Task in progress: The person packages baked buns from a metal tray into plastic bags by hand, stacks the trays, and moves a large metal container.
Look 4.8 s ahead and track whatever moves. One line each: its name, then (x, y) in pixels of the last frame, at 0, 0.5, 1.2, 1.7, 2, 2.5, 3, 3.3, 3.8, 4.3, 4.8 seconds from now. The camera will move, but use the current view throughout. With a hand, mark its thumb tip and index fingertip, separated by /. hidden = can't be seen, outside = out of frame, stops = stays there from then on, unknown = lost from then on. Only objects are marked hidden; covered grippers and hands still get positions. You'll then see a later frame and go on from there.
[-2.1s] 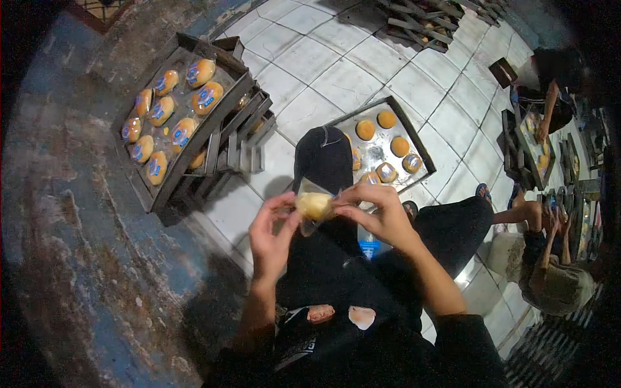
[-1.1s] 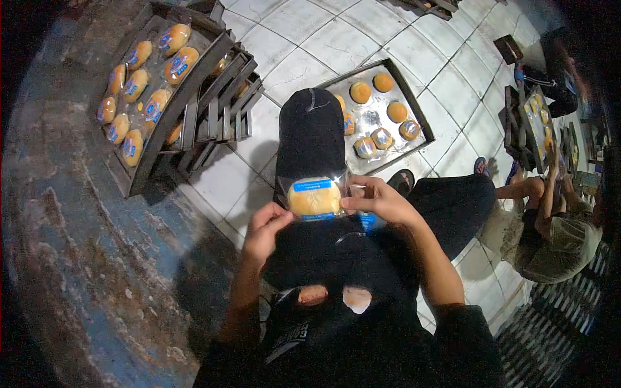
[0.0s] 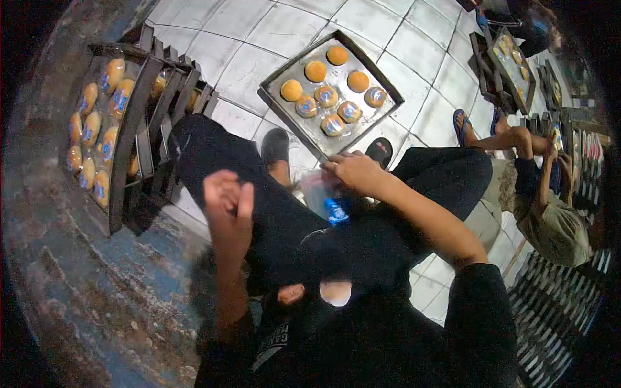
stack of clear plastic bags: (328, 196) (330, 202) (383, 220) (350, 159) (349, 173) (305, 155) (322, 159) (333, 168) (341, 156) (335, 192) (334, 193)
left hand: (249, 184)/(235, 177) (300, 165)/(295, 141) (327, 216)/(362, 179) (306, 222)/(309, 183) (304, 186)/(319, 178) (276, 160)/(284, 151) (231, 170)/(292, 132) (311, 170)/(308, 149) (325, 163)/(321, 155) (312, 191)/(309, 170) (307, 173)/(290, 139)
right hand: (337, 183)/(326, 164) (349, 192)/(334, 172) (434, 245)/(428, 239) (377, 180)/(374, 154) (389, 178)/(388, 159) (454, 163)/(456, 145) (342, 227)/(338, 163) (407, 149)/(422, 111) (359, 162)/(357, 149) (350, 205)/(368, 174) (345, 193)/(341, 182)

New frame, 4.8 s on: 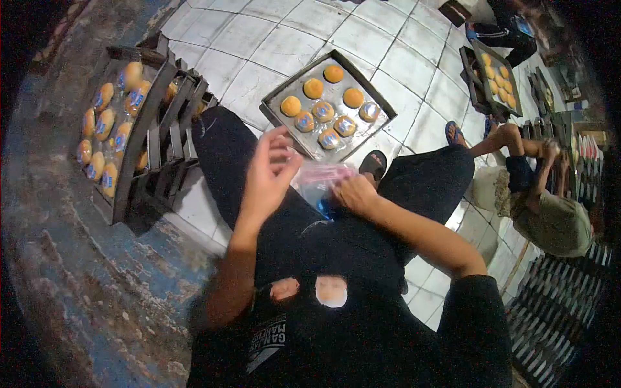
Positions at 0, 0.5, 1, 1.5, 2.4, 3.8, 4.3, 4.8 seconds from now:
round golden bun: (353, 97) (353, 97) (353, 97) (352, 94) (314, 78) (267, 113) (236, 120) (209, 149)
clear plastic bag with blue label: hidden (323, 152) (270, 121) (280, 128) (263, 131) (269, 124) (236, 130) (213, 154)
left hand: (301, 159)/(286, 131) (305, 166)/(317, 161) (249, 130)/(246, 132) (254, 126)/(247, 125) (261, 130)/(264, 129) (223, 108)/(247, 83) (193, 120)/(209, 92) (173, 170)/(202, 136)
right hand: (339, 193)/(335, 183) (355, 133)/(363, 145) (321, 80)/(322, 81) (352, 90)/(363, 96) (328, 89)/(320, 50) (275, 197)/(278, 180) (243, 203)/(243, 185) (231, 162)/(227, 145)

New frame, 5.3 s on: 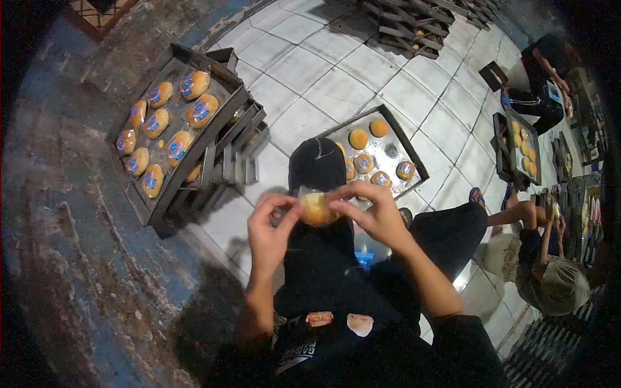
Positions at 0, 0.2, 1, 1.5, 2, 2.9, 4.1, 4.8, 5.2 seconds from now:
round golden bun: (319, 209) (327, 249) (323, 250) (401, 143) (390, 149) stops
round golden bun: (340, 148) (340, 148) (340, 148) (340, 148) (340, 148) (340, 148) (376, 133) (368, 244) (381, 206)
clear plastic bag with blue label: (319, 207) (326, 243) (323, 251) (401, 143) (390, 149) stops
clear plastic bag with blue label: hidden hidden hidden hidden hidden (356, 193) (311, 160) (371, 260) (381, 213)
left hand: (296, 206)/(292, 202) (290, 220)/(285, 226) (297, 234)/(294, 232) (269, 204)/(274, 211) (301, 212)/(299, 203) (336, 207)/(339, 212) (306, 171)/(302, 171) (361, 273)/(370, 243) (347, 215)/(348, 201)
right hand: (335, 207)/(336, 197) (353, 210)/(351, 210) (353, 238)/(342, 229) (410, 150)/(416, 146) (381, 243)/(383, 242) (408, 180)/(422, 175) (387, 122)/(374, 112) (398, 260)/(388, 222) (392, 239)/(391, 234)

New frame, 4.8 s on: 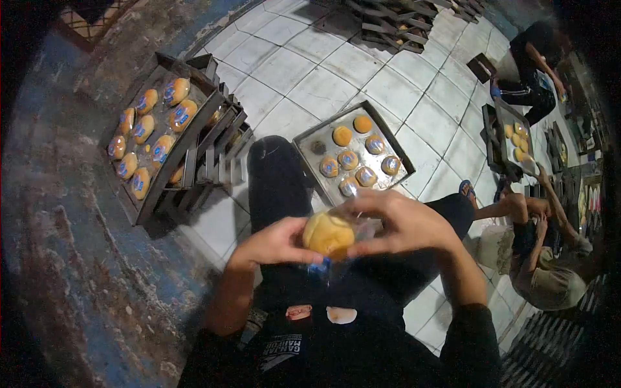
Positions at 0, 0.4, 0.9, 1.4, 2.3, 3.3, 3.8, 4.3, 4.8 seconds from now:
round golden bun: (328, 235) (340, 195) (295, 180) (264, 181) (246, 197) (294, 210) (296, 225) (305, 249) (325, 140)
clear plastic bag with blue label: (330, 250) (338, 198) (301, 186) (278, 191) (255, 196) (298, 207) (298, 226) (306, 251) (326, 141)
left hand: (322, 263)/(334, 235) (308, 206)/(315, 194) (257, 175)/(273, 153) (223, 181)/(237, 157) (196, 196)/(217, 170) (261, 206)/(259, 200) (265, 238)/(261, 245) (273, 239)/(261, 225) (268, 224)/(251, 217)
right hand: (353, 249)/(344, 211) (352, 229)/(353, 224) (292, 259)/(295, 247) (271, 277)/(265, 263) (339, 269)/(353, 233) (293, 196)/(297, 192) (317, 228)/(320, 225) (320, 233)/(309, 226) (329, 142)/(335, 137)

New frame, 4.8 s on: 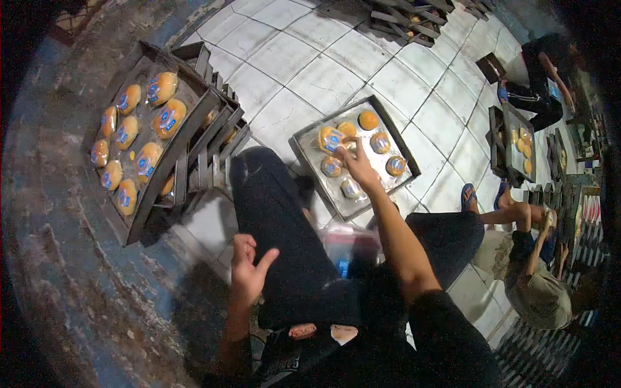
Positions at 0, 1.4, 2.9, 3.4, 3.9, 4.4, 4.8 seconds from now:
round golden bun: (347, 130) (347, 130) (355, 137) (382, 234) (349, 294) (327, 219) (290, 214)
clear plastic bag with blue label: hidden (357, 250) (296, 169) (342, 266) (356, 297) (328, 232) (291, 217)
left hand: (275, 251)/(255, 244) (341, 260)/(349, 245) (288, 170)/(286, 170) (324, 256)/(323, 219) (357, 318)/(368, 281) (290, 222)/(327, 195) (248, 222)/(284, 190)
right hand: (340, 150)/(346, 144) (394, 261)/(401, 261) (369, 125)/(357, 114) (396, 268)/(394, 208) (384, 329)/(375, 305) (337, 323)/(329, 304) (345, 369)/(345, 356)

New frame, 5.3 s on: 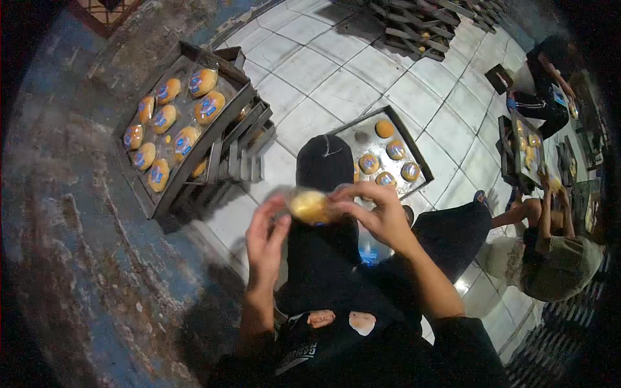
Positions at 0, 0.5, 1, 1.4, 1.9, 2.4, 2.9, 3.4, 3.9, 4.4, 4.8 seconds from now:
round golden bun: (310, 207) (327, 240) (327, 223) (341, 227) (363, 137) stops
clear plastic bag with blue label: (310, 207) (327, 235) (326, 224) (341, 229) (363, 137) stops
clear plastic bag with blue label: hidden hidden hidden hidden hidden hidden (391, 222) (439, 180) (432, 206) (379, 175) (355, 141)
clear plastic bag with blue label: hidden hidden hidden hidden hidden hidden (365, 243) (374, 230) (360, 252) (360, 252) hidden
left hand: (285, 214)/(277, 195) (292, 214)/(289, 218) (303, 232)/(300, 240) (307, 220)/(293, 212) (298, 212)/(286, 208) (303, 213)/(291, 207) (370, 236)/(359, 206) (372, 225)/(366, 217) (401, 229)/(400, 208) (360, 180)/(361, 186) (340, 146)/(333, 141)
right hand: (340, 207)/(339, 197) (355, 200)/(354, 200) (354, 224)/(357, 221) (370, 210)/(358, 213) (380, 157)/(386, 150) (382, 247)/(387, 248) (411, 226)/(410, 223) (460, 190)/(455, 196) (455, 216)/(449, 219) (430, 167)/(449, 171) (386, 129)/(389, 136)

